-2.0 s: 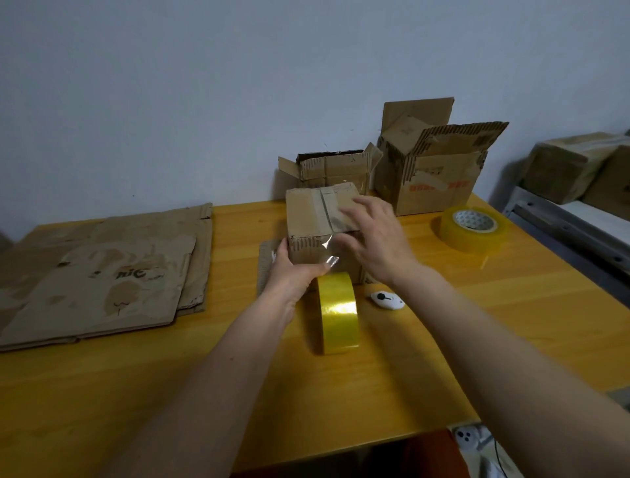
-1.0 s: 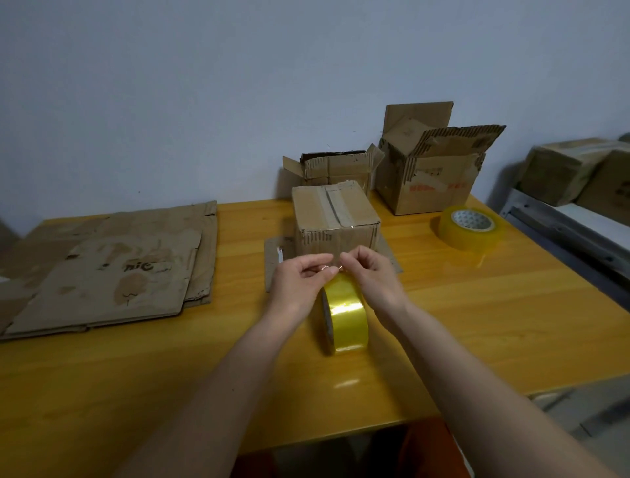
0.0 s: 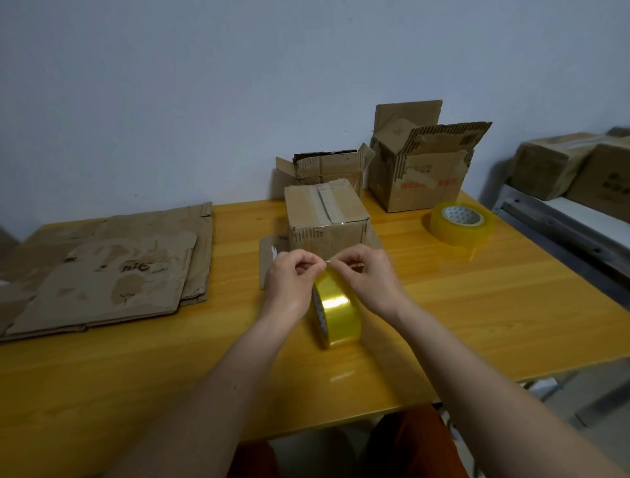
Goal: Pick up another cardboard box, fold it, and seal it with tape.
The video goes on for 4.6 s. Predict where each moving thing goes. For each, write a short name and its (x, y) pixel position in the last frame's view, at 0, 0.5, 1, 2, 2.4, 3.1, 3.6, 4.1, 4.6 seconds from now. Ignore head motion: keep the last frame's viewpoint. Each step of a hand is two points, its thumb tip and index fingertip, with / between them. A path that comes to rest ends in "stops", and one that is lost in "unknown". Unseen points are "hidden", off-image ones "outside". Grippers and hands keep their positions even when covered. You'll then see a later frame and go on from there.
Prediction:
small taped cardboard box: (327, 225) (327, 225) (327, 225) (295, 255) (294, 252) (300, 254) (301, 252) (286, 244) (286, 244)
yellowish packing tape roll: (336, 309) (409, 255) (466, 292) (466, 292) (466, 292) (466, 292) (466, 292) (466, 292) (437, 288)
left hand: (323, 262)/(324, 262) (397, 238)/(401, 238) (314, 240)/(314, 209) (299, 261)/(272, 241) (292, 269)/(285, 252) (301, 263)/(292, 259) (299, 271)/(297, 243) (375, 291)/(386, 275) (387, 297)/(373, 258)
right hand: (330, 262)/(328, 260) (395, 275)/(406, 257) (406, 253)/(418, 229) (297, 265)/(317, 235) (299, 256)/(288, 254) (282, 217)/(277, 201) (281, 194)/(284, 186) (446, 262)/(439, 241) (446, 316)/(436, 277)

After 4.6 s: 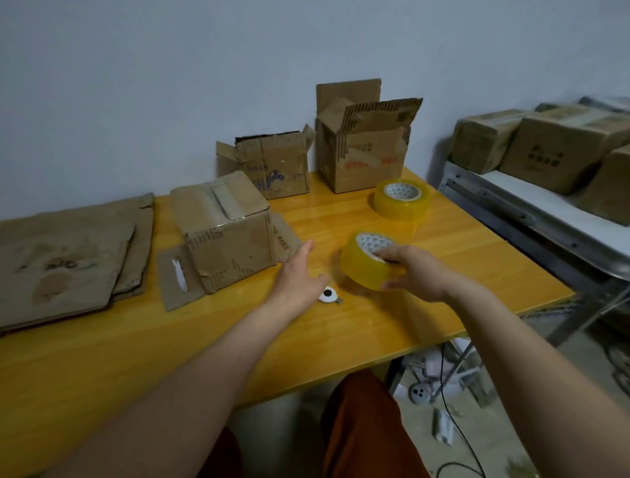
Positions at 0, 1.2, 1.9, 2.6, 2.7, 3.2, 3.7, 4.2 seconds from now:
yellowish packing tape roll: (371, 260) (308, 217) (311, 189) (300, 193) (300, 194) (299, 195) (300, 195) (295, 178)
left hand: (324, 272)/(310, 235) (182, 234)/(190, 242) (170, 220)/(181, 233) (169, 235)/(180, 250) (172, 235)/(190, 245) (190, 227)/(181, 199) (181, 229)/(187, 238) (162, 226)/(166, 233)
right hand: (379, 285)/(370, 249) (318, 227)/(314, 207) (335, 190)/(323, 161) (319, 186)/(311, 164) (320, 189)/(311, 168) (315, 189)/(309, 172) (319, 191)/(311, 171) (317, 175)/(308, 145)

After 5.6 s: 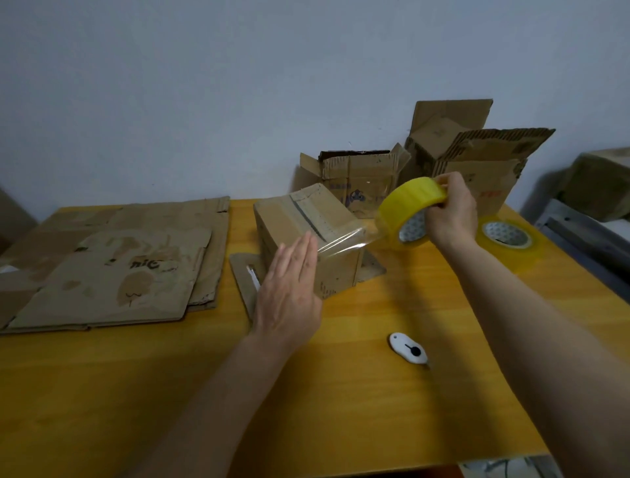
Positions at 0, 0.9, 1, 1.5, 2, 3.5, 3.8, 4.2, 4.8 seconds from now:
small taped cardboard box: (308, 242) (280, 240) (291, 240) (345, 240) (344, 241) (356, 243) stops
yellowish packing tape roll: (412, 213) (342, 293) (343, 304) (332, 310) (335, 320) (334, 321) (333, 320) (335, 323) (334, 328)
small white box cutter: (408, 348) (408, 348) (408, 348) (408, 348) (408, 348) (334, 262) (343, 258) (385, 254) (391, 324)
left hand: (308, 289)/(309, 238) (320, 235)/(287, 230) (333, 241)/(305, 223) (331, 251)/(331, 226) (330, 266)/(325, 227) (328, 271)/(302, 263) (326, 271)/(298, 263) (331, 275)/(305, 260) (338, 279)/(318, 265)
right hand: (441, 206)/(438, 185) (349, 278)/(347, 264) (356, 276)/(344, 269) (341, 295)/(332, 305) (351, 290)/(347, 306) (337, 259)/(329, 254) (354, 258)/(344, 251) (384, 258)/(383, 252) (337, 247)/(329, 227)

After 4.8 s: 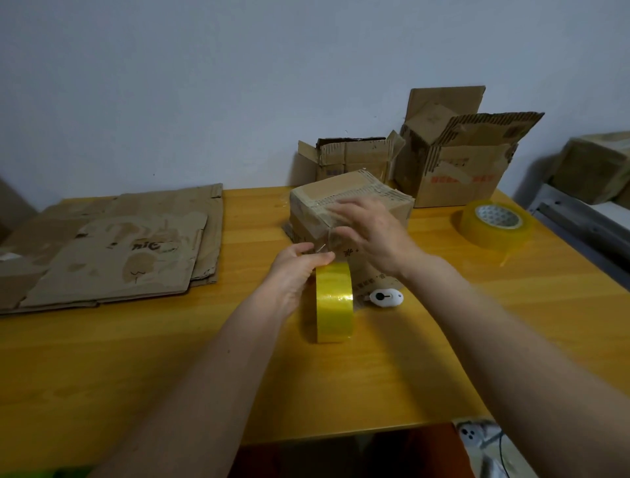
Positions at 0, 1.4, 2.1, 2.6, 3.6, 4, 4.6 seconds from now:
small taped cardboard box: (350, 225) (350, 225) (350, 225) (350, 225) (316, 227) (295, 257) (291, 257)
yellowish packing tape roll: (334, 301) (336, 312) (336, 299) (449, 282) (458, 289) stops
left hand: (337, 257)/(318, 246) (321, 266)/(329, 254) (313, 256)/(317, 259) (372, 250)/(376, 255) (257, 179)/(277, 202) (258, 235)/(269, 235) (254, 239)/(274, 239)
right hand: (336, 226)/(328, 207) (330, 261)/(327, 261) (325, 310)/(331, 292) (436, 314)/(449, 280) (355, 184)/(334, 197) (309, 244)/(310, 230) (263, 274)/(281, 229)

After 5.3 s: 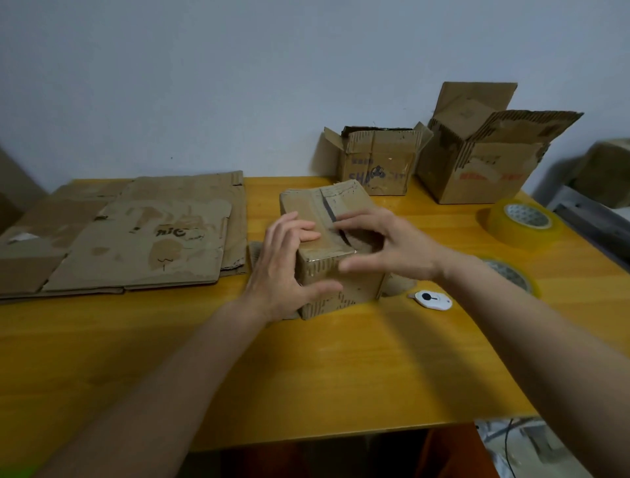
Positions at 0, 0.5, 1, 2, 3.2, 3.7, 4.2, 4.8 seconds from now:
small taped cardboard box: (333, 247) (330, 245) (331, 240) (338, 227) (356, 269) (358, 258) (358, 249) (350, 235)
small white box cutter: (433, 300) (433, 300) (433, 300) (445, 311) hidden (455, 303) stops
left hand: (344, 281)/(318, 234) (348, 246)/(319, 239) (326, 229)/(326, 235) (387, 236)/(366, 205) (370, 298)/(346, 217) (355, 275)/(374, 239) (363, 256)/(356, 224) (371, 281)/(388, 223)
right hand: (338, 264)/(331, 224) (351, 241)/(354, 218) (377, 236)/(378, 209) (440, 302)/(439, 285) (373, 248)/(362, 228) (356, 223)/(345, 204) (371, 254)/(358, 234) (488, 306)/(485, 282)

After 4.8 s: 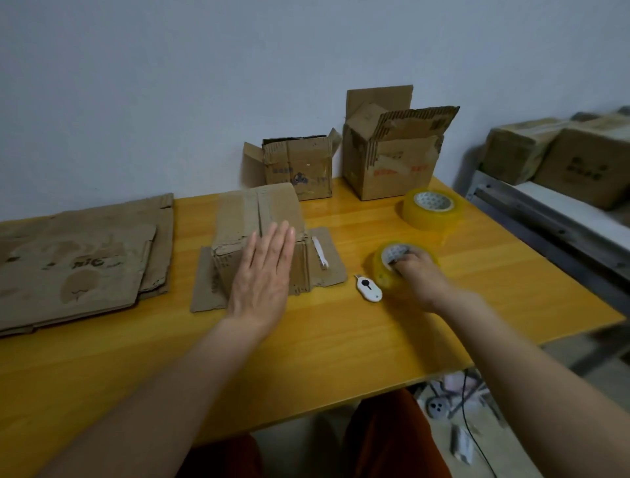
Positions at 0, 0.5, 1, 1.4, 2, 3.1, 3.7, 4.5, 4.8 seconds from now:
yellowish packing tape roll: (403, 265) (376, 242) (349, 244) (334, 214) (320, 226) (341, 225) (346, 247) (327, 233) (322, 239)
left hand: (284, 280)/(282, 224) (323, 240)/(314, 187) (320, 227)/(319, 227) (280, 216)/(284, 220) (265, 238)/(269, 241) (261, 252)/(258, 258) (206, 250)/(208, 260) (194, 240)/(192, 249) (205, 248)/(218, 260)
right hand: (394, 287)/(393, 266) (377, 271)/(377, 255) (354, 276)/(352, 256) (353, 230)/(362, 185) (321, 243)/(325, 227) (361, 225)/(363, 208) (372, 247)/(362, 216) (358, 217)/(341, 186) (355, 225)/(338, 197)

